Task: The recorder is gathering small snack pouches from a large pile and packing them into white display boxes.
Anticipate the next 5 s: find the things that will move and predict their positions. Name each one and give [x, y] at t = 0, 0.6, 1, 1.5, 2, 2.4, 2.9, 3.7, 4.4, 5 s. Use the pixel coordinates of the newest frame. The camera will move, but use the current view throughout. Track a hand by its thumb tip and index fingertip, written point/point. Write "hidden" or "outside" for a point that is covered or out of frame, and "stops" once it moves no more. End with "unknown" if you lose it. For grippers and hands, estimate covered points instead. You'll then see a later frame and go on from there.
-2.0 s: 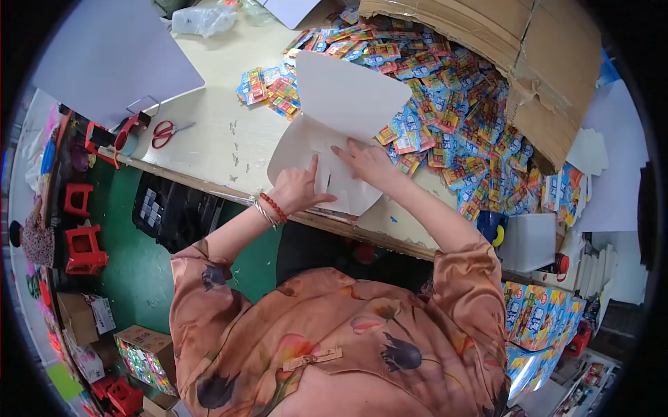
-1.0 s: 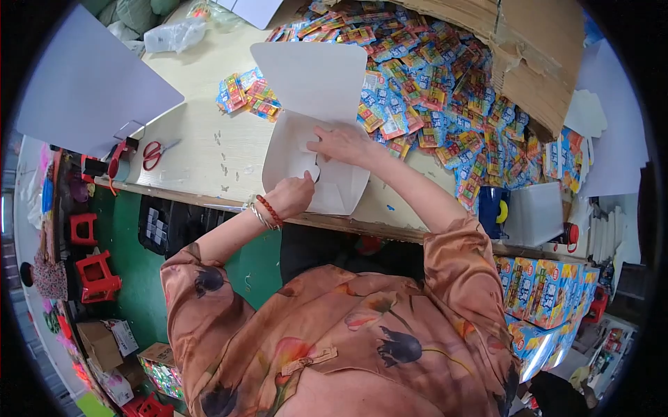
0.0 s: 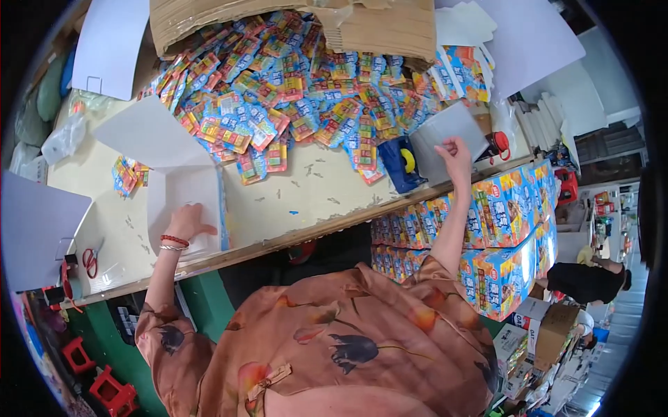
white cardboard display box: [183, 198] [180, 200] [182, 193] [165, 207] [181, 203] [178, 202] [157, 214] [147, 216] stops
clear ribbed plastic tray: [449, 140] [449, 139] [453, 139] [200, 244] [192, 209] [191, 209] [169, 218] [155, 224] stops
stack of colorful snack pouches: hidden hidden hidden hidden hidden hidden hidden hidden [303, 91] [319, 83]
left hand: [215, 232]/[198, 215] [214, 225]/[193, 221] [209, 226]/[190, 218] [214, 231]/[159, 200] [178, 211]/[146, 201] [203, 220]/[175, 203] [178, 228]/[154, 216] [236, 128]/[211, 112] [243, 132]/[230, 117] [256, 71]/[239, 73]
right hand: [435, 148]/[444, 143] [441, 146]/[441, 147] [484, 135]/[486, 133] [253, 220]/[227, 215] [276, 158]/[275, 139] [308, 136]/[313, 118] [294, 90]/[294, 85] [319, 85]/[329, 80] [304, 94]/[308, 89] [319, 83]/[327, 80]

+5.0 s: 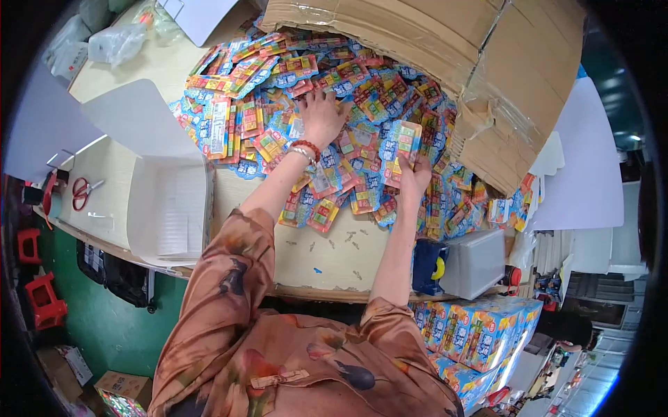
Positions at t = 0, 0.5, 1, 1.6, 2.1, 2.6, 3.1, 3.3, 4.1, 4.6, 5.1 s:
stack of colorful snack pouches: [401, 152] [405, 135] [393, 130] [378, 125] [402, 138] [387, 209] [363, 254] [356, 255] [348, 278] [320, 275] [318, 261]
colorful snack pouch: hidden hidden hidden hidden hidden hidden [327, 220] [327, 220] [327, 220] [319, 227] [317, 240]
left hand: [349, 105]/[330, 94] [371, 113]/[359, 97] [356, 106]/[356, 76] [330, 125]/[308, 103] [361, 123]/[367, 94] [373, 283]/[379, 280] [369, 292]/[378, 288] [363, 282]/[384, 280] [329, 282]/[346, 263] [301, 283]/[311, 265] [302, 274]/[306, 251]
right hand: [401, 153]/[408, 153] [412, 129]/[412, 117] [358, 87]/[382, 66] [377, 128]/[379, 122] [398, 142]/[403, 132] [391, 229]/[398, 205] [376, 268]/[374, 244] [369, 266]/[360, 243] [293, 249]/[282, 222] [329, 216]/[328, 207] [340, 233]/[345, 217]

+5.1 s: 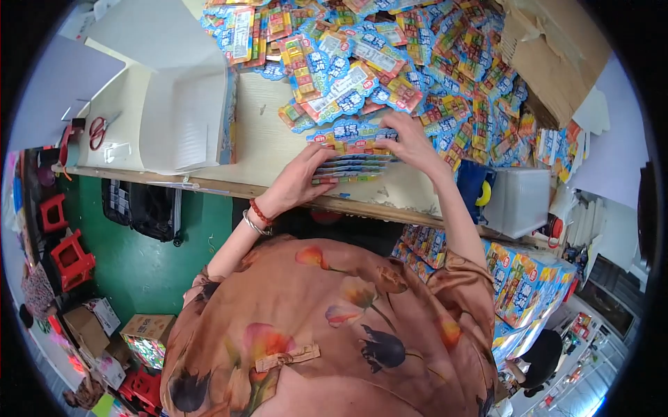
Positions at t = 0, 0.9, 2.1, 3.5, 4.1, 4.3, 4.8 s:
stack of colorful snack pouches: [352, 168] [342, 175] [303, 148] [310, 163] stops
colorful snack pouch: hidden hidden hidden hidden [346, 69] [346, 72] [338, 87]
left hand: [333, 183]/[339, 156] [328, 194]/[325, 154] [293, 171]/[284, 130] [298, 188]/[294, 144] stops
right hand: [378, 141]/[383, 124] [350, 129]/[351, 126] [290, 100]/[287, 71] [341, 80]/[327, 71] [393, 75]/[362, 56] [394, 66]/[356, 57] [370, 81]/[330, 87]

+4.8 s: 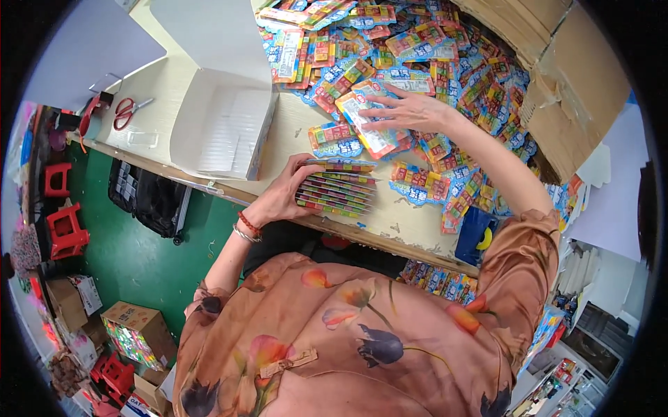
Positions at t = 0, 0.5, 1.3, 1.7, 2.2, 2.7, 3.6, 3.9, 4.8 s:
stack of colorful snack pouches: [336, 190] [335, 193] [346, 195] [348, 197] [349, 196] [350, 199] [339, 213] [213, 151] [223, 147]
colorful snack pouch: [367, 123] [343, 118] hidden hidden hidden hidden hidden hidden hidden
left hand: [318, 212]/[324, 169] [318, 212]/[323, 172] [329, 215]/[314, 140] [329, 216]/[311, 139] [326, 217]/[312, 142] [322, 218]/[321, 144] [316, 223]/[321, 175] [214, 181]/[191, 115] [215, 177]/[218, 115]
right hand: [398, 122]/[362, 122] [367, 122]/[362, 117] [371, 169]/[363, 167] [408, 201]/[393, 165] [400, 197]/[393, 162] [378, 197]/[377, 167] [378, 205]/[383, 173] [312, 138]/[331, 109] [260, 154]/[262, 156]

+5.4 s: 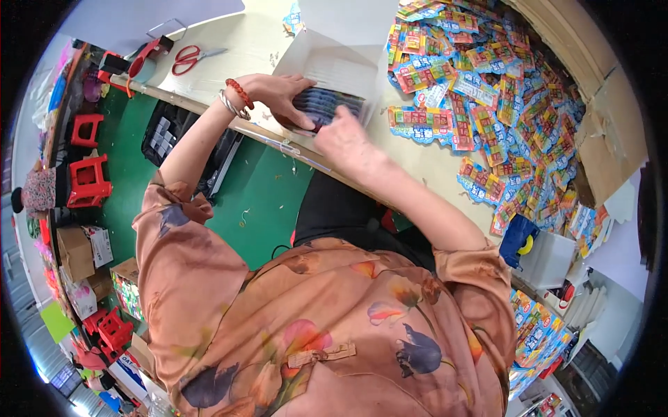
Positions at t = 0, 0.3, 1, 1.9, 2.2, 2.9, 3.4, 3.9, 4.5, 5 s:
white cardboard display box: [329, 73] [331, 77] [314, 70] [309, 76] stops
clear ribbed plastic tray: [336, 81] [337, 84] [322, 75] [315, 75] stops
stack of colorful snack pouches: [329, 107] [327, 114] [327, 109] [310, 104] stops
fanned bunch of colorful snack pouches: hidden hidden hidden [450, 26] [450, 26] [453, 31] [473, 51] [487, 117] [485, 141] [479, 145]
left hand: [303, 129]/[314, 83] [297, 130]/[315, 79] [305, 137]/[309, 84] [422, 4]/outside outside outside [447, 26]/[441, 19] [480, 106]/[483, 100] [482, 140]/[453, 97] [478, 131]/[463, 107]
right hand: [328, 143]/[332, 148] [333, 144]/[332, 144] [344, 93]/[354, 60] [464, 62]/[466, 57] [459, 45]/[468, 51] [445, 33]/[459, 46] [453, 48]/[463, 48] [484, 128]/[496, 129] [483, 154]/[481, 148] [483, 156]/[482, 151]

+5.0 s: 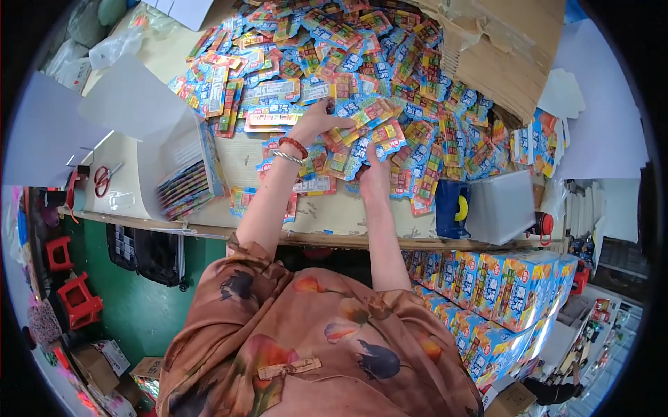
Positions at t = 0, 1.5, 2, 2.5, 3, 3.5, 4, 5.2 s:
fanned bunch of colorful snack pouches: [362, 133] [316, 156] [299, 159] [301, 154] [289, 148] [296, 150] [297, 147] [334, 166]
left hand: [352, 122]/[334, 106] [316, 166]/[292, 145] [294, 171]/[284, 152] [295, 164]/[294, 148] [287, 153]/[285, 140] [289, 166]/[293, 145] [304, 163]/[301, 143] [346, 192]/[323, 169]
right hand: [370, 143]/[371, 137] [350, 146]/[350, 137] [377, 134]/[381, 127] [341, 170]/[337, 155] [342, 180]/[348, 173] [370, 143]/[370, 134] [353, 154]/[352, 138] [350, 198]/[367, 165]

